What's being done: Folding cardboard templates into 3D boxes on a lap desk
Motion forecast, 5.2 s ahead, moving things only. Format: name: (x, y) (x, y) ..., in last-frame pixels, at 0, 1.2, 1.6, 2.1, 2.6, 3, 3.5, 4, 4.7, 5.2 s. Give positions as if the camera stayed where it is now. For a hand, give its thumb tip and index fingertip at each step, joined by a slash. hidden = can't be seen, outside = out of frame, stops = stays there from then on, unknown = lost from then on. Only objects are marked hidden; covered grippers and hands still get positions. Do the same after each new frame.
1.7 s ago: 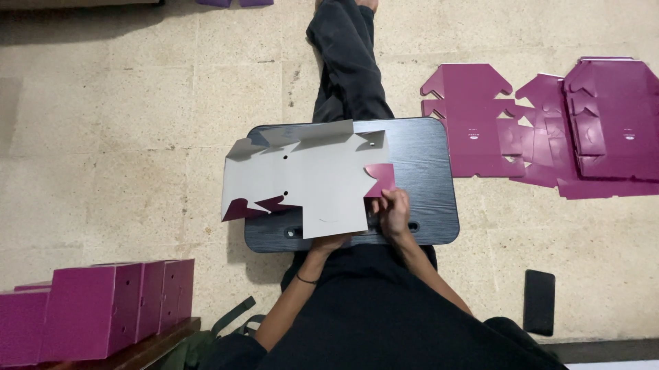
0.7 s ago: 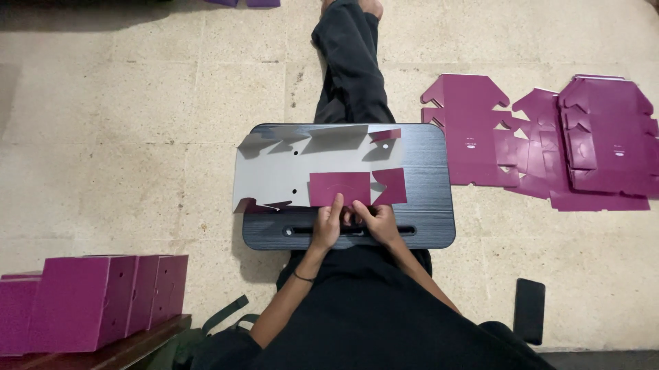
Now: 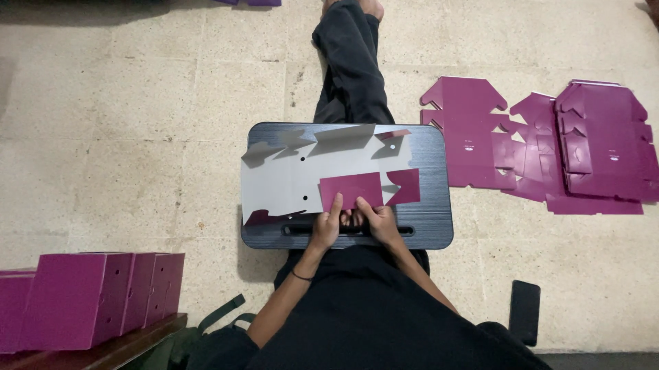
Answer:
magenta and white cardboard box template: (326, 173) (337, 170) (336, 170) (335, 170) (338, 171) (344, 170) (356, 171) (361, 172) (371, 167) (378, 168)
left hand: (340, 192)/(353, 213) (350, 198)/(357, 218) (344, 197)/(353, 218) (341, 197)/(352, 217) (351, 201)/(358, 218) (330, 192)/(345, 212) (347, 198)/(355, 221) (347, 197)/(354, 222) (352, 206)/(354, 225) (340, 192)/(351, 217)
right hand: (357, 198)/(357, 224) (357, 196)/(356, 220) (374, 191)/(360, 216) (385, 190)/(371, 216) (353, 198)/(354, 218) (367, 195)/(363, 215) (349, 205)/(352, 218) (346, 204)/(349, 215) (367, 197)/(363, 217) (356, 205)/(360, 221)

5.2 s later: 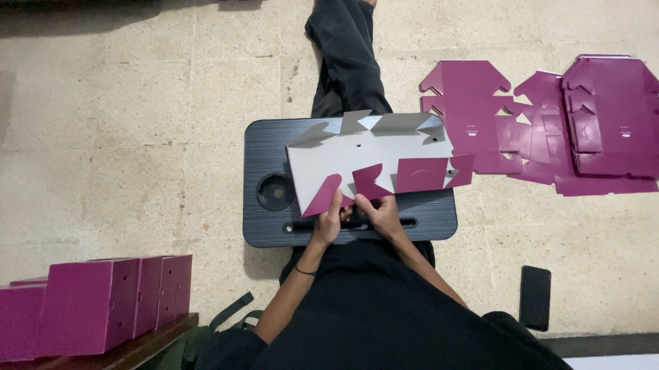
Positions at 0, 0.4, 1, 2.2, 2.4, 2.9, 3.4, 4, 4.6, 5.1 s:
magenta and white cardboard box template: (375, 159) (377, 161) (391, 161) (404, 170) (405, 171) (401, 168) (399, 164) (397, 158) (400, 158) (406, 166)
left hand: (337, 186)/(349, 210) (346, 188)/(351, 211) (349, 189)/(354, 208) (340, 188)/(348, 209) (349, 190)/(351, 207) (343, 189)/(347, 202) (340, 189)/(345, 200) (336, 186)/(341, 195) (342, 187)/(346, 200) (337, 190)/(350, 198)
right hand: (354, 197)/(358, 213) (347, 203)/(351, 213) (350, 204)/(354, 216) (344, 199)/(350, 220) (340, 195)/(352, 217) (350, 191)/(350, 199) (377, 184)/(353, 201) (373, 187)/(360, 208) (370, 188)/(360, 208) (361, 198)/(361, 212)

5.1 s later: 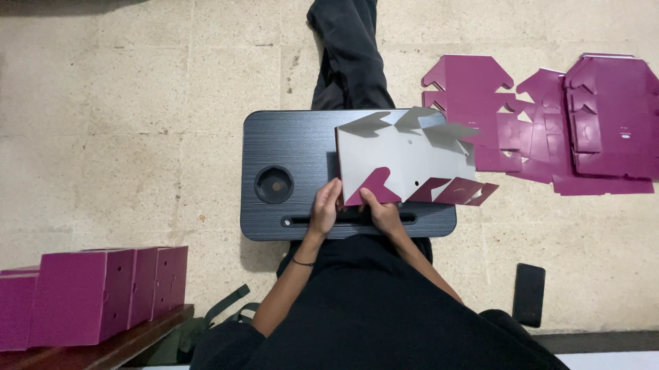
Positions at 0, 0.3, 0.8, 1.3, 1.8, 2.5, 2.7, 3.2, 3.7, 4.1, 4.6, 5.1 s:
magenta and white cardboard box template: (409, 159) (411, 167) (409, 172) (418, 175) (414, 173) (409, 180) (409, 181) (409, 180) (410, 180) (408, 179) (404, 173) (402, 167)
left hand: (339, 182)/(351, 191) (348, 185)/(348, 202) (340, 181)/(343, 186) (351, 188)/(351, 186) (347, 189)/(346, 189) (338, 147)/(341, 151) (341, 147)/(342, 152) (337, 142)/(340, 152) (339, 145)/(341, 132) (339, 140)/(344, 145) (335, 139)/(338, 144) (329, 141)/(333, 147)
right hand: (362, 191)/(361, 205) (336, 202)/(346, 212) (336, 213)/(348, 221) (335, 199)/(345, 203) (332, 199)/(343, 203) (354, 208)/(353, 192) (359, 202)/(351, 191) (351, 211)/(345, 202) (353, 213)/(345, 201) (363, 207)/(357, 205) (360, 207)/(348, 198) (331, 213)/(343, 214)

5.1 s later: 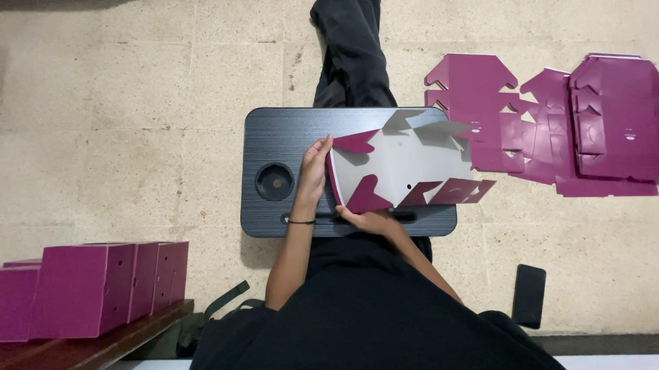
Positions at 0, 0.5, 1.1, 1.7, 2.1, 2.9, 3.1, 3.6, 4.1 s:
magenta and white cardboard box template: (403, 164) (406, 170) (388, 155) (379, 154) (374, 152) (368, 148) (357, 143) (358, 150) (361, 148)
left hand: (329, 138)/(333, 144) (354, 190)/(349, 189) (315, 180)/(318, 178) (310, 179)/(313, 176) (303, 178)/(307, 176) (295, 177)/(297, 175) (282, 173)/(287, 170) (280, 177)/(283, 170) (260, 186)/(282, 169)
right hand: (331, 210)/(344, 211) (358, 205)/(347, 196) (350, 186)/(345, 204) (357, 187)/(355, 216) (370, 185)/(366, 210) (379, 182)/(374, 204) (388, 178)/(375, 199) (365, 190)/(362, 206) (372, 182)/(363, 206)

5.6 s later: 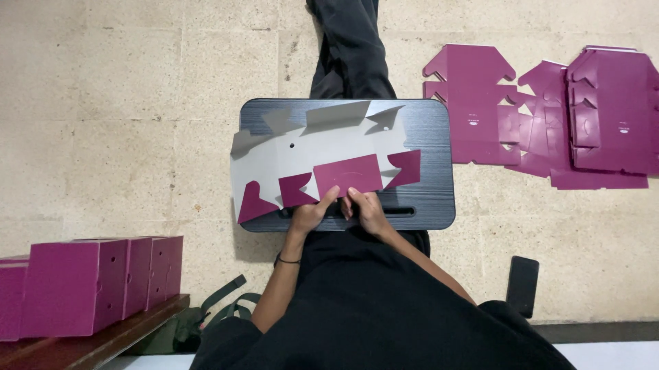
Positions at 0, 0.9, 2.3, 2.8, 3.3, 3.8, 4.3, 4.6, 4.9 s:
magenta and white cardboard box template: (322, 154) (316, 157) (308, 156) (314, 156) (330, 137) (330, 135) (325, 151) stops
left hand: (343, 194)/(331, 183) (336, 193)/(331, 190) (331, 183)/(330, 194) (338, 186)/(333, 195) (339, 197)/(342, 196) (338, 176)/(319, 146) (340, 190)/(338, 187) (341, 194)/(334, 188) (344, 196)/(336, 190)
right hand: (351, 186)/(348, 209) (362, 183)/(359, 202) (384, 170)/(378, 173) (389, 170)/(396, 156) (406, 170)/(402, 167) (405, 171)/(398, 172) (389, 185)/(386, 185) (378, 191)/(380, 188) (374, 194)/(378, 188)

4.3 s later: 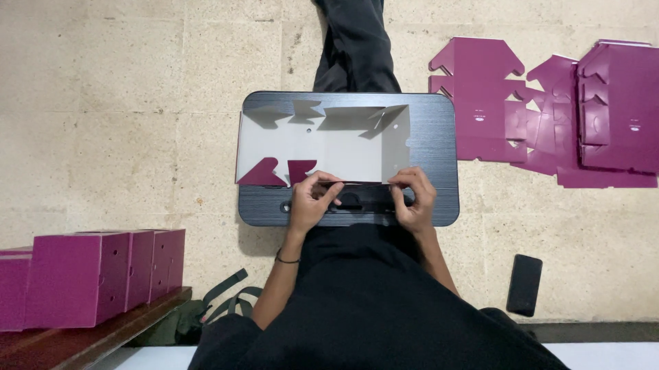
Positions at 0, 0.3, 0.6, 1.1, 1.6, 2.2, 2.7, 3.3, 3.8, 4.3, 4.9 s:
magenta and white cardboard box template: (327, 145) (325, 146) (324, 146) (322, 147) (315, 145) (321, 137) (323, 136) (322, 135) (320, 132) (323, 122) (317, 123)
left hand: (343, 185)/(340, 182) (344, 189)/(336, 183) (347, 192)/(338, 185) (347, 193)/(341, 188) (346, 191)/(342, 188) (332, 178)/(327, 163) (301, 169)/(289, 151) (301, 165)/(294, 156) (304, 164)/(286, 139) (313, 165)/(307, 143) (321, 167)/(325, 149)
right hand: (392, 181)/(389, 181) (381, 187)/(383, 184) (377, 190)/(381, 184) (373, 188)/(370, 186) (371, 188)/(363, 189) (373, 181)/(365, 183) (373, 173)/(364, 168) (373, 171)/(365, 162) (374, 170)/(375, 158) (384, 165)/(394, 165) (365, 175)/(371, 172)

